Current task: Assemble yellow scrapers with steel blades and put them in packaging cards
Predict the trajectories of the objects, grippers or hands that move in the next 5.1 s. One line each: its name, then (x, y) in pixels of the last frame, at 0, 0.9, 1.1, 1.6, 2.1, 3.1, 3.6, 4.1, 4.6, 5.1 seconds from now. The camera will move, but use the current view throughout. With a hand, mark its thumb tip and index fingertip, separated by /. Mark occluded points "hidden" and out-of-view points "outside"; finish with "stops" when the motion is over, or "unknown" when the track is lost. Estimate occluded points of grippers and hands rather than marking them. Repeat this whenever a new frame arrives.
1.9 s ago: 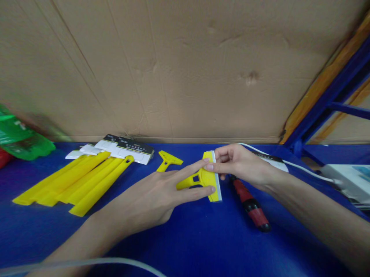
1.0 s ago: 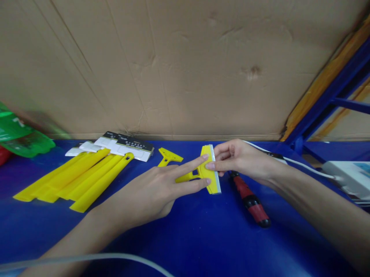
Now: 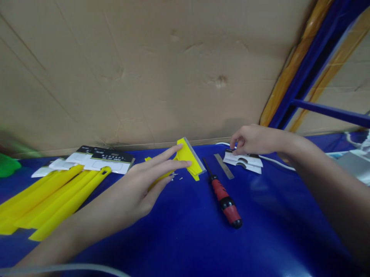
yellow scraper with steel blade: (162, 176) (155, 184) (141, 189) (132, 201) (134, 208) (128, 196) (129, 201) (136, 206) (137, 211) (138, 211)
small silver screw: hidden hidden hidden (175, 173) (174, 171) (153, 160) (159, 164) (167, 171) (173, 179) (173, 177)
small silver screw: hidden hidden hidden hidden hidden hidden (177, 173) (165, 163) (163, 171) (163, 169)
left hand: (171, 178)/(188, 165) (168, 167)/(168, 148) (155, 169)/(155, 148) (148, 176)/(153, 157) (153, 188)/(156, 166) (142, 174)/(144, 153) (147, 177)/(150, 157) (154, 186)/(158, 166) (156, 195)/(163, 173) (157, 193)/(162, 169)
right hand: (234, 153)/(232, 152) (204, 168)/(203, 167) (189, 176)/(187, 178) (178, 173)/(181, 176) (177, 170)/(181, 172) (178, 177)/(173, 178) (184, 170)/(176, 178) (163, 165)/(165, 165) (159, 173)/(165, 154) (156, 176)/(161, 163)

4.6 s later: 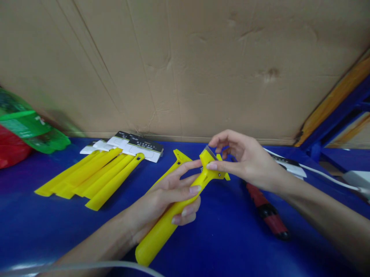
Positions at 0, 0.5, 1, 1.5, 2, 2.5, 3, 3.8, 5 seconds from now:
yellow scraper with steel blade: (185, 200) (187, 200) (179, 192) (184, 194) (185, 195) (186, 197) (185, 197) (188, 199) (192, 203)
red and black screwdriver: (260, 202) (260, 202) (261, 203) (273, 179) (272, 188) (272, 189) (270, 184) (266, 175) (278, 177)
small silver screw: (220, 175) (220, 173) (206, 161) (211, 164) (213, 167) (212, 168) (209, 166) (210, 165) (215, 166)
small silver screw: (208, 165) (209, 163) (195, 152) (199, 156) (200, 157) (203, 160) (201, 159) (203, 159) (208, 159)
left hand: (204, 187)/(206, 166) (205, 186)/(206, 163) (194, 173)/(192, 154) (201, 177)/(196, 158) (201, 177)/(198, 160) (203, 180)/(199, 164) (203, 179)/(196, 162) (209, 182)/(198, 163) (212, 183)/(200, 161)
right hand: (206, 166)/(209, 147) (206, 169)/(204, 156) (245, 192)/(256, 184) (262, 184)/(257, 169) (264, 193)/(255, 180) (267, 193)/(256, 184) unknown

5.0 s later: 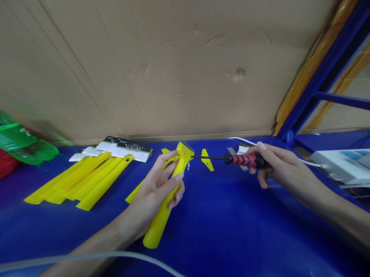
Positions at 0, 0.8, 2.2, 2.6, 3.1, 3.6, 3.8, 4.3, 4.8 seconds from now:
right hand: (252, 144)/(243, 152) (251, 150)/(248, 152) (249, 151)/(249, 153) (246, 158)/(246, 152) (249, 154)/(247, 156) (246, 154)/(244, 157) (248, 151)/(243, 156) (244, 155)/(240, 161) (240, 154)/(237, 165)

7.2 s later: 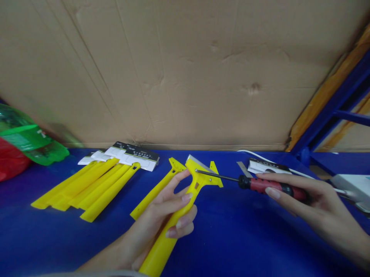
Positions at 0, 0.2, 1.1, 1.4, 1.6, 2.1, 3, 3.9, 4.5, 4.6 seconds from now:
red and black screwdriver: (264, 186) (264, 185) (259, 179) (263, 183) (254, 179) (257, 179) (264, 183) (259, 185) (255, 183) (256, 181)
left hand: (197, 193)/(196, 172) (198, 190)/(194, 173) (199, 190)/(189, 166) (200, 190)/(186, 167) (197, 186)/(186, 165) (199, 189)/(189, 166) (201, 191)/(190, 169) (201, 190)/(188, 166) stops
right hand: (261, 186)/(253, 175) (263, 190)/(258, 172) (274, 167)/(263, 167) (277, 168)/(266, 176) (273, 177)/(267, 165) (274, 174)/(269, 173) (277, 167)/(267, 178) (272, 170)/(263, 178) (270, 176)/(262, 172) (269, 178)/(263, 174)

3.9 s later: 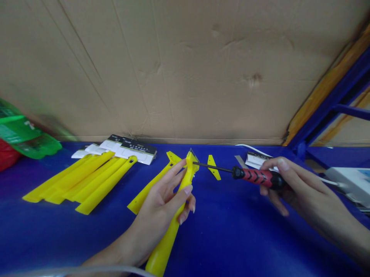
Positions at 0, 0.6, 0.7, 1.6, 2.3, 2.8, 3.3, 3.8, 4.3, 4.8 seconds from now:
yellow scraper with steel blade: (178, 206) (177, 206) (178, 207) (177, 205) (177, 206) (177, 203) (176, 201) (177, 201) (195, 197) (235, 203)
red and black screwdriver: (257, 177) (253, 175) (254, 173) (256, 172) (254, 179) (248, 180) (254, 180) (266, 183) (283, 198) (283, 198)
black and white packaging card: (258, 159) (258, 159) (258, 159) (258, 159) (258, 159) (258, 159) (258, 159) (258, 159) (258, 159) (295, 157)
small silver screw: hidden hidden hidden hidden hidden hidden hidden (208, 166) (225, 167) (280, 194)
small silver screw: (194, 162) (192, 162) (193, 163) (192, 163) (191, 163) (191, 162) (193, 160) (188, 159) (207, 158) (258, 173)
left hand: (200, 182)/(186, 159) (199, 184)/(188, 159) (198, 185)/(188, 158) (199, 184)/(186, 157) (197, 185)/(188, 166) (193, 183)/(188, 165) (195, 178)/(185, 158) (199, 177)/(185, 160) (223, 176)/(199, 157) (266, 196)/(255, 169)
right hand: (271, 161)/(261, 170) (269, 168)/(260, 164) (268, 170)/(261, 166) (266, 177)/(261, 168) (261, 184)/(255, 167) (254, 188)/(245, 170) (255, 175)/(245, 175) (253, 181)/(258, 178) (256, 169)/(255, 176) (286, 154)/(264, 164)

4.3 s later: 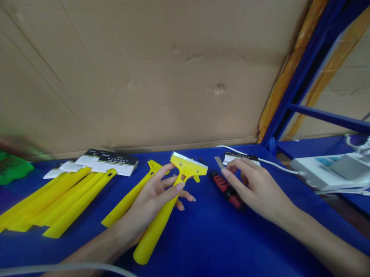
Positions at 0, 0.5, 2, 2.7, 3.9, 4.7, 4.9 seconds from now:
yellow scraper with steel blade: (168, 204) (201, 205) (190, 213) (180, 205) (187, 200) (158, 182) (159, 183)
black and white packaging card: (242, 158) (241, 157) (240, 159) (242, 159) (247, 147) (235, 166) (233, 165)
small silver screw: (198, 171) (240, 190) (228, 200) (217, 190) (221, 182) (190, 180) (191, 180)
small silver screw: (180, 164) (223, 174) (214, 184) (202, 176) (203, 171) (188, 159) (189, 159)
left hand: (190, 180)/(176, 163) (225, 195)/(223, 170) (216, 205)/(214, 185) (204, 195)/(199, 171) (204, 192)/(201, 167) (164, 186)/(186, 179) (165, 185)/(184, 178)
right hand: (224, 170)/(226, 176) (240, 154)/(229, 164) (230, 168)/(239, 179) (243, 157)/(242, 159) (255, 151)/(247, 149) (236, 164)/(237, 161) (236, 165)/(234, 160)

